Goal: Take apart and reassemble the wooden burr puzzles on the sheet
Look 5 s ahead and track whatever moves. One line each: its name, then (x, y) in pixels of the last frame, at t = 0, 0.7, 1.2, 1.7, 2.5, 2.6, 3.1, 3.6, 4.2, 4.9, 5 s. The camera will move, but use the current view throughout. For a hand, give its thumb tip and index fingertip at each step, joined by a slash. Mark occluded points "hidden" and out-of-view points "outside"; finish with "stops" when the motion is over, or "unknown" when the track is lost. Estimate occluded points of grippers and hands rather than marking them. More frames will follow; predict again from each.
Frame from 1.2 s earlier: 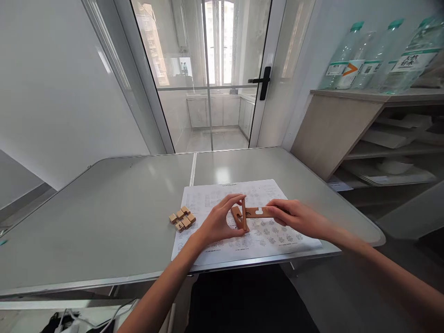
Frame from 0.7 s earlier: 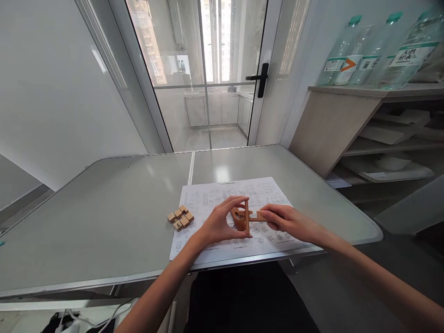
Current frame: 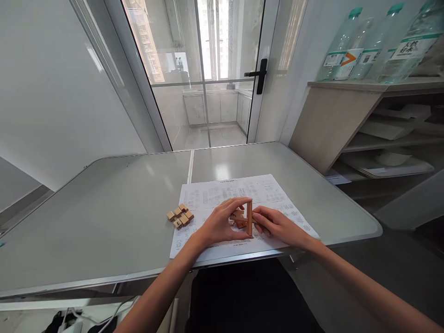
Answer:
reddish-brown wooden cross puzzle: (249, 218) (249, 220) (256, 206) (253, 209) (253, 207) (253, 207) (250, 211) (246, 212) (245, 213) (252, 210) (255, 208)
left hand: (251, 237)/(255, 201) (251, 239)/(257, 203) (249, 234)/(241, 192) (240, 202)/(225, 176) (263, 218)/(257, 178) (262, 216)/(258, 177) (262, 227)/(259, 190) (257, 229)/(257, 195) (255, 232)/(256, 197) (257, 226)/(257, 189) (256, 226)/(253, 184)
right hand: (253, 214)/(258, 227) (254, 215)/(256, 226) (263, 205)/(260, 213) (260, 208)/(256, 214) (257, 212)/(254, 216) (258, 212)/(254, 217) (256, 216)/(254, 219) (255, 217)/(254, 221) (255, 217)/(257, 224) (265, 208)/(267, 215) (268, 203)/(267, 208)

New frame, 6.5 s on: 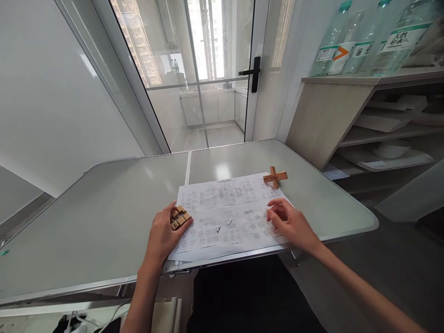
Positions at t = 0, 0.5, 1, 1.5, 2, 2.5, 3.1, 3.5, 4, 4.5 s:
pale wooden burr puzzle: (180, 217) (180, 216) (185, 216) (214, 194) (216, 187) (216, 188) (238, 212) (240, 220) (237, 222) (234, 220)
left hand: (189, 219)/(177, 203) (191, 218)/(178, 202) (193, 219)/(182, 203) (220, 204)/(213, 186) (219, 199)/(215, 183) (221, 201)/(218, 186) (246, 232)/(243, 204) (250, 240)/(243, 207) (240, 241)/(233, 217) (236, 238)/(228, 214)
right hand: (268, 209)/(269, 209) (255, 207)/(254, 209) (256, 206)/(255, 208) (257, 205)/(255, 207) (256, 204)/(252, 206) (255, 203)/(252, 206) (253, 206)/(251, 210) (249, 214)/(248, 214) (250, 214)/(249, 216) (247, 222)/(247, 211)

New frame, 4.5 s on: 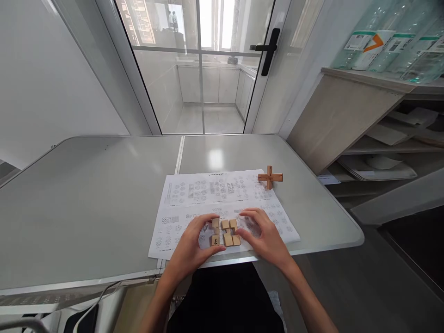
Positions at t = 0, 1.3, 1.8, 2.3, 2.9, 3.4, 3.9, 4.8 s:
pale wooden burr puzzle: (225, 233) (227, 229) (229, 226) (244, 224) (250, 225) (253, 230) (258, 238) (240, 229)
left hand: (224, 246)/(219, 219) (223, 245)/(213, 217) (228, 242)/(217, 212) (256, 244)/(243, 210) (261, 248)/(248, 210) (263, 256)/(251, 215) (267, 271)/(259, 218) (239, 243)/(240, 211)
right hand: (239, 230)/(239, 217) (254, 216)/(237, 210) (255, 213)/(230, 221) (260, 213)/(235, 220) (265, 216)/(238, 230) (272, 228)/(236, 228) (280, 243)/(244, 229) (252, 229)/(234, 222)

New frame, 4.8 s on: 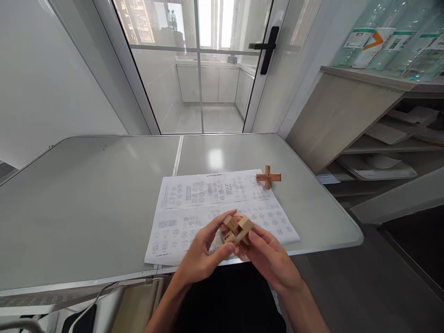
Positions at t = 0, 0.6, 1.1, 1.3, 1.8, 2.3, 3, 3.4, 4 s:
pale wooden burr puzzle: (237, 230) (232, 223) (226, 224) (225, 224) (225, 229) stops
left hand: (236, 244)/(237, 212) (236, 236)/(230, 208) (234, 235)/(226, 210) (233, 237)/(226, 212) (227, 233)/(226, 213) (231, 236)/(225, 214) (234, 242)/(224, 219) stops
right hand: (249, 231)/(231, 223) (245, 219)/(235, 218) (235, 219)/(232, 222) (234, 221)/(232, 224) (234, 220)/(231, 226) (236, 217)/(230, 221) (233, 215)/(229, 225) stops

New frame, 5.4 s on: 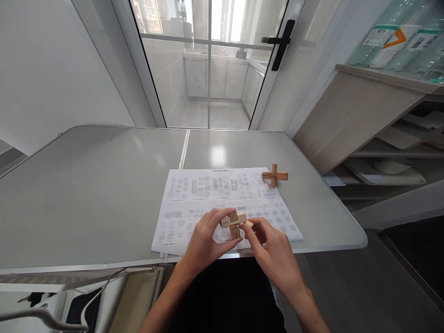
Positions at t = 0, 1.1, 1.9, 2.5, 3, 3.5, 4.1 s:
pale wooden burr puzzle: (234, 224) (237, 227) (238, 237) (282, 196) stops
left hand: (239, 237)/(237, 212) (237, 235)/(241, 216) (246, 258)/(242, 219) (240, 240)/(240, 219) (239, 235)/(239, 223) stops
right hand: (245, 225)/(243, 230) (237, 234)/(240, 242) (248, 229)/(253, 249) (283, 197)/(282, 205) (257, 212)/(257, 221) stops

